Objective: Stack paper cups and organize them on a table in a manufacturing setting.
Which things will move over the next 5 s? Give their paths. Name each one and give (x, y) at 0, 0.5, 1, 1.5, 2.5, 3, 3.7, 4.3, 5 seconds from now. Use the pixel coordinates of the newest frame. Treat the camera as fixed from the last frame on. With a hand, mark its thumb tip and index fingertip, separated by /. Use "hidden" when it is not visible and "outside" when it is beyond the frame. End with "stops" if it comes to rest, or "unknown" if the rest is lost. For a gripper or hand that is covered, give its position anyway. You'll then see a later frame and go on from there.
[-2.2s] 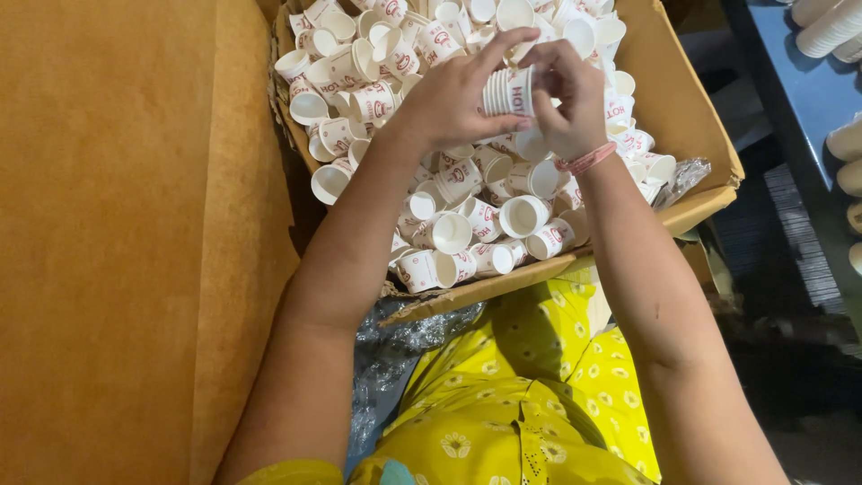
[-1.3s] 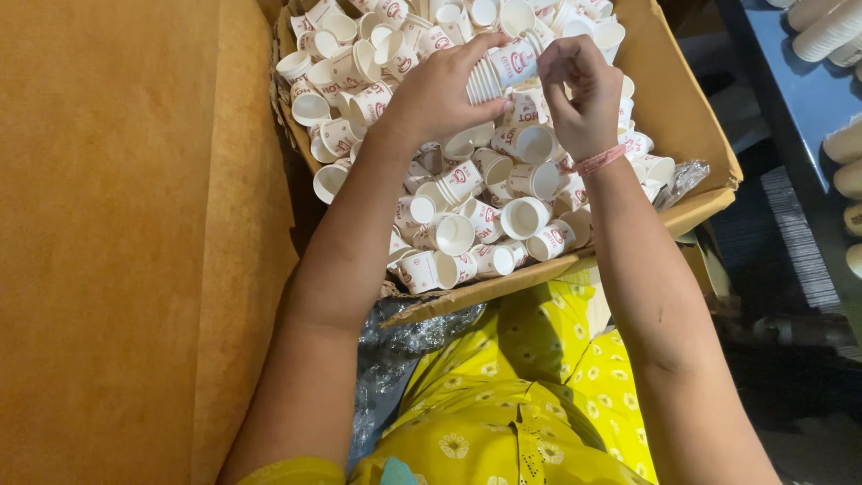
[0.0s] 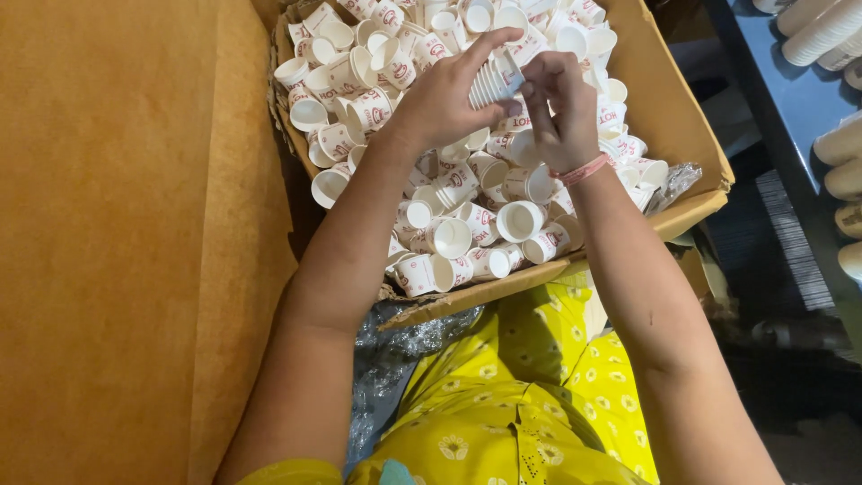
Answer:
tall stack of white paper cups: (494, 81) (478, 57) (479, 58) (468, 55) (447, 40) (426, 37) (452, 49) (393, 27) (447, 54)
left hand: (515, 111)/(515, 32) (508, 70)/(486, 16) (506, 74)/(488, 23) (496, 71)/(475, 16) (475, 40)/(442, 1) (457, 31)/(423, 8) (483, 70)/(451, 9) (436, 13)/outside (471, 68)/(456, 7)
right hand: (535, 85)/(538, 68) (508, 130)/(519, 109) (486, 148)/(481, 129) (477, 107)/(484, 106) (490, 93)/(484, 51) (459, 109)/(435, 81) (504, 72)/(499, 47) (453, 113)/(440, 93) (486, 62)/(475, 45)

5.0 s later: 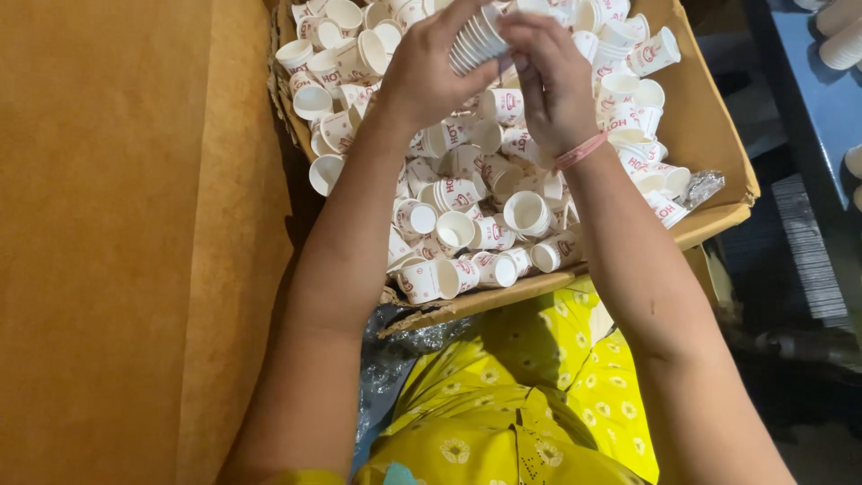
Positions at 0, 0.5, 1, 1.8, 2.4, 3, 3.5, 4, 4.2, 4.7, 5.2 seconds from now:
tall stack of white paper cups: (478, 40) (451, 19) (491, 68) (478, 23) (493, 46) (493, 41) (501, 42) (491, 24) (489, 22) (508, 42) (489, 11)
left hand: (502, 56)/outside (480, 16)/outside (509, 92)/outside (511, 25)/outside (510, 55)/outside (511, 69)/(509, 1) (521, 68)/outside (511, 39)/outside (510, 37)/outside (520, 69)/outside (513, 41)/outside
right hand: (520, 51)/(511, 32) (472, 140)/(446, 97) (530, 46)/(546, 30) (446, 148)/(449, 117) (567, 24)/outside (545, 29)/outside (556, 45)/(577, 3) (479, 145)/(443, 136) (485, 134)/(477, 128) (615, 12)/(614, 10) (547, 90)/(548, 74)

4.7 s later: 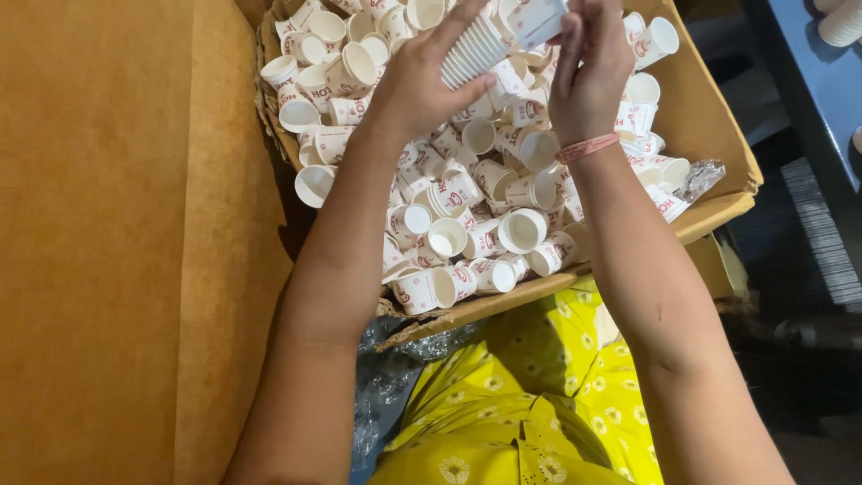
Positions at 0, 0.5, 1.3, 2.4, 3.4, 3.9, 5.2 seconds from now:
tall stack of white paper cups: (473, 51) (450, 24) (472, 57) (477, 53) (457, 38) (407, 3) (447, 31)
left hand: (487, 76)/outside (477, 50)/outside (476, 83)/(481, 10) (490, 89)/(489, 7) (474, 66)/outside (441, 19)/outside (453, 44)/outside
right hand: (570, 14)/(569, 12) (515, 94)/(515, 78) (547, 56)/(539, 40) (528, 54)/(524, 40) (490, 153)/(462, 126) (441, 189)/(416, 162) (472, 106)/(516, 45)

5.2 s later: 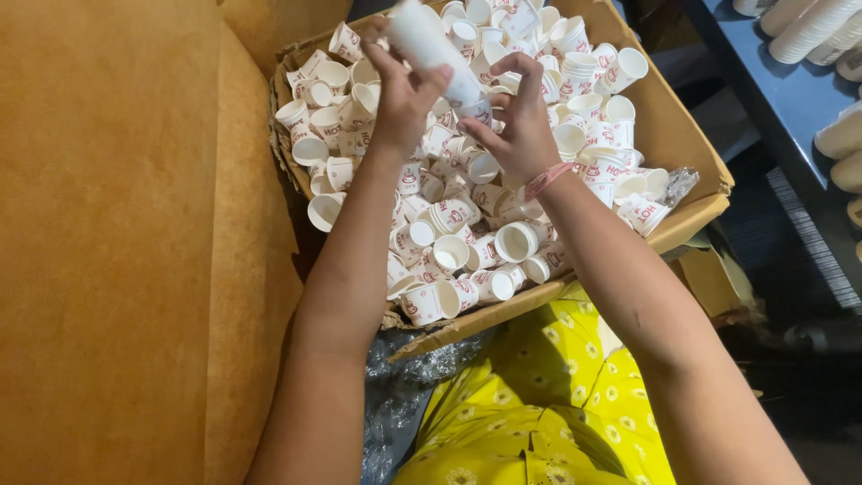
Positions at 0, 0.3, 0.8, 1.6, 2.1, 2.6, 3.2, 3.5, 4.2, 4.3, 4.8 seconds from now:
tall stack of white paper cups: (434, 57) (461, 60) (465, 66) (394, 34) (416, 37) (424, 41) (435, 49) (413, 44) (403, 34) (415, 41) (410, 40)
white paper cup with red print: hidden hidden hidden (477, 134) (487, 85) (485, 90) (485, 87) (482, 86) hidden hidden hidden
left hand: (441, 69)/(378, 17) (473, 94)/(418, 22) (481, 92)/(420, 30) (433, 53)/(348, 22) (446, 63)/(366, 11) (447, 68)/(367, 13) (454, 79)/(380, 19) (436, 68)/(379, 27) (439, 63)/(362, 24) (445, 65)/(363, 22) (442, 66)/(353, 24)
right hand: (461, 124)/(499, 66) (477, 113)/(501, 68) (475, 119)/(512, 58) (459, 157)/(472, 119) (479, 115)/(484, 63) (472, 104)/(481, 56) (463, 102)/(483, 48) (466, 101)/(488, 53) (488, 134)/(488, 109) (490, 166)/(471, 145) (494, 169)/(481, 153)

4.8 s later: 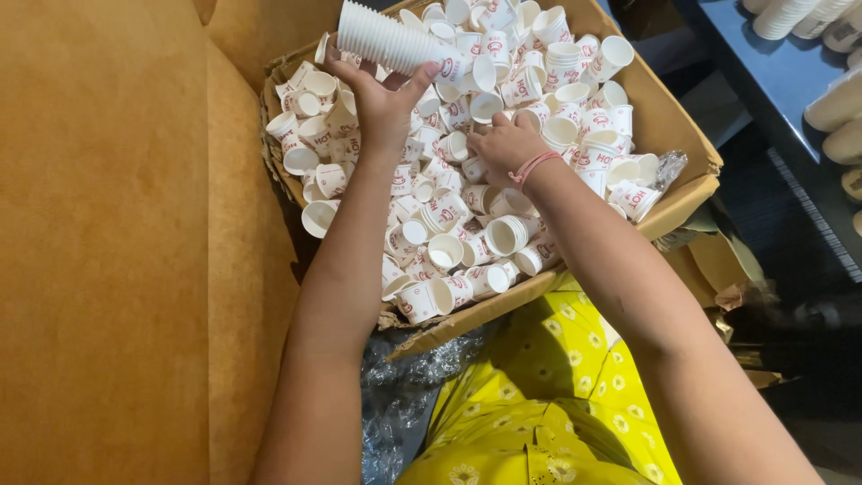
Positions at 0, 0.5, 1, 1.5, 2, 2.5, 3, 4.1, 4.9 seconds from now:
tall stack of white paper cups: (399, 44) (388, 47) (519, 26) (542, 72) (682, 140) outside outside hidden hidden
left hand: (431, 68)/(342, 33) (420, 61)/(333, 41) (486, 119)/(447, 44) (508, 132)/(512, 124) (506, 108)/(523, 79) (406, 80)/(407, 96) (391, 80)/(390, 98) (505, 168)/(516, 120) (485, 85)/(485, 80)
right hand: (493, 166)/(479, 151) (495, 94)/(506, 57) (547, 38)/outside (525, 55)/(590, 9) (716, 112)/(673, 103) outside outside (857, 257)/outside (473, 125)/(501, 59)

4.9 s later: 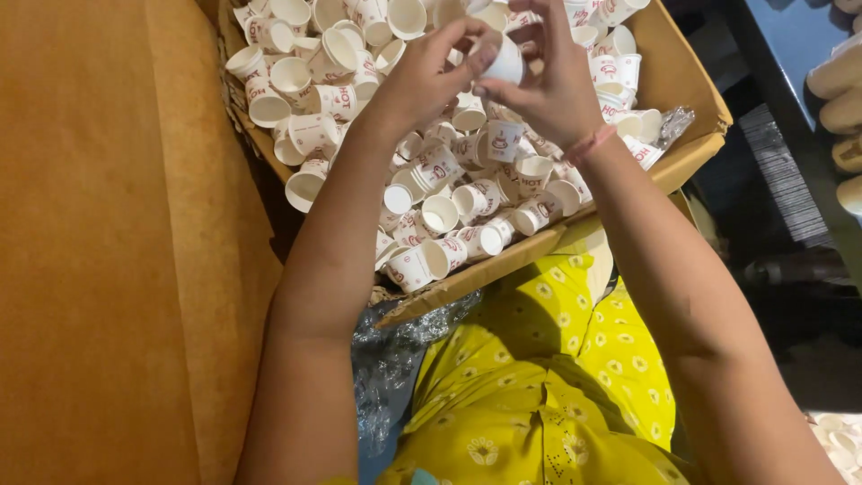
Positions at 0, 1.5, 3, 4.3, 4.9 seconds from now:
short stack of white paper cups: (498, 59) (482, 40) (503, 53) (484, 29) (495, 43)
left hand: (491, 55)/(490, 46) (478, 57)/(469, 28) (494, 70)/(487, 7) (475, 57)/(465, 6) (482, 67)/outside
right hand: (476, 101)/(510, 23) (514, 62)/(535, 20) (526, 75)/(512, 29) (481, 63)/(514, 17) (488, 71)/(503, 23)

